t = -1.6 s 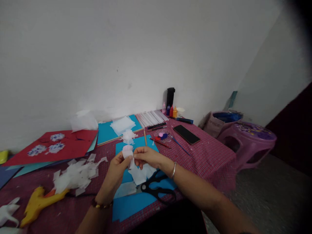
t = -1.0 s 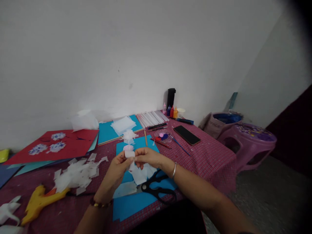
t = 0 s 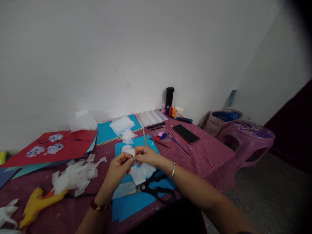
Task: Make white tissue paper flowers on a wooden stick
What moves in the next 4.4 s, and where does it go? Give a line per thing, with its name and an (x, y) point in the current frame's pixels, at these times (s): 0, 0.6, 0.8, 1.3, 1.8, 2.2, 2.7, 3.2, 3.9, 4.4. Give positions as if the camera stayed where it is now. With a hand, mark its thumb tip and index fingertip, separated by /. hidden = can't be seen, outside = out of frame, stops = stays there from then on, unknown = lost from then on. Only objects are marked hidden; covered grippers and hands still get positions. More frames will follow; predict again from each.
left hand: (133, 159)/(132, 162) (131, 161)/(131, 164) (131, 159)/(130, 164) (133, 159)/(131, 163) (134, 161)/(132, 165) (133, 163)/(132, 166) (135, 163)/(134, 163) (134, 161)/(131, 165) (128, 161)/(127, 164) (127, 155)/(126, 159)

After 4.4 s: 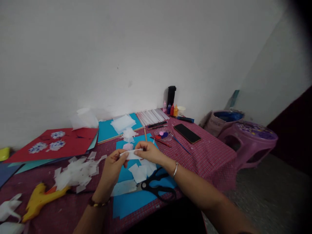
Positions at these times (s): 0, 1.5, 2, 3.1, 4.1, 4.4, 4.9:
white tissue paper strip: (132, 155) (133, 157) (134, 157) (131, 156) (130, 161) stops
left hand: (128, 153)/(128, 157) (133, 156)/(130, 158) (132, 155)/(130, 159) (127, 153)/(127, 159) (130, 155)/(126, 156) (131, 157)/(128, 152) (134, 157)/(129, 151)
right hand: (134, 153)/(136, 153) (133, 155)/(136, 154) (134, 153)/(136, 153) (133, 156)/(136, 155) (132, 157)/(135, 159) (131, 160)/(135, 158) (131, 156)/(135, 158)

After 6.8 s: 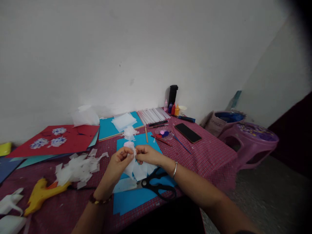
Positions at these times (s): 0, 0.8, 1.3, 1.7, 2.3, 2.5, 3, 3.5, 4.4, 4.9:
left hand: (134, 155)/(131, 155) (132, 154)/(133, 155) (132, 157)/(132, 161) (131, 156)/(131, 160) (132, 157)/(131, 160) (132, 157)/(132, 160) (132, 157)/(132, 161) (133, 158)/(132, 162) (133, 156)/(133, 159) (135, 157)/(134, 159)

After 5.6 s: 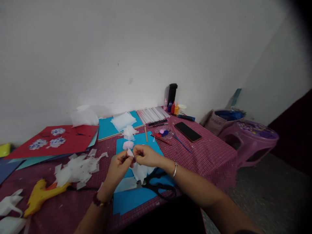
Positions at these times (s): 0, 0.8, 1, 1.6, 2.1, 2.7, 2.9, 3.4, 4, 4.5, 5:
left hand: (132, 157)/(132, 162) (127, 152)/(133, 162) (128, 153)/(133, 163) (131, 154)/(133, 163) (130, 152)/(135, 158) (131, 154)/(130, 155) (130, 155)/(130, 156) (126, 149)/(127, 151) (129, 153)/(128, 153) (129, 153)/(129, 156) (132, 154)/(130, 159)
right hand: (136, 158)/(136, 158) (138, 159)/(137, 159) (138, 159)/(136, 159) (133, 155)/(131, 154) (138, 144)/(140, 147) (136, 154)/(136, 156) (135, 155)/(136, 157) (136, 151)/(137, 153) (135, 154)/(136, 156) (132, 159)/(130, 152) (137, 152)/(134, 153)

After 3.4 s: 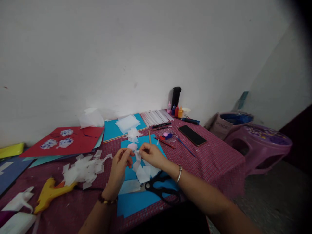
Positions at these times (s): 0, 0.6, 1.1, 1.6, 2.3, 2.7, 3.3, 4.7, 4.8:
left hand: (131, 151)/(132, 153) (134, 155)/(132, 155) (133, 155)/(134, 158) (136, 157)/(134, 161) (134, 154)/(132, 158) (134, 153)/(132, 155) (134, 156)/(136, 150) (135, 154)/(132, 155) (135, 155)/(132, 155)
right hand: (141, 153)/(141, 155) (139, 156)/(140, 158) (136, 161)/(135, 154) (141, 155)/(138, 155) (141, 150)/(143, 151) (140, 149)/(142, 150) (141, 149)/(142, 150) (139, 153)/(141, 152) (139, 153)/(141, 152)

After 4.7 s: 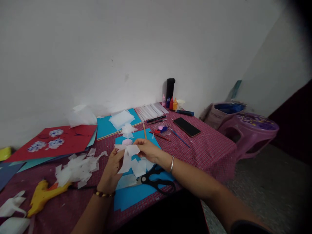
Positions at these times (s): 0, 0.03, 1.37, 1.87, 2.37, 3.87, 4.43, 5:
white tissue paper strip: (128, 154) (128, 154) (129, 153) (130, 152) (130, 152) (130, 147) (131, 148) (130, 150)
left hand: (128, 150)/(125, 151) (128, 151)/(125, 151) (133, 158)/(130, 155) (132, 151)/(128, 156) unknown
right hand: (133, 148)/(135, 147) (133, 148)/(135, 147) (132, 149)/(134, 148) (132, 147)/(134, 146) (132, 150)/(134, 148) (130, 151)/(132, 148) (131, 151)/(130, 149) (130, 156)/(131, 156)

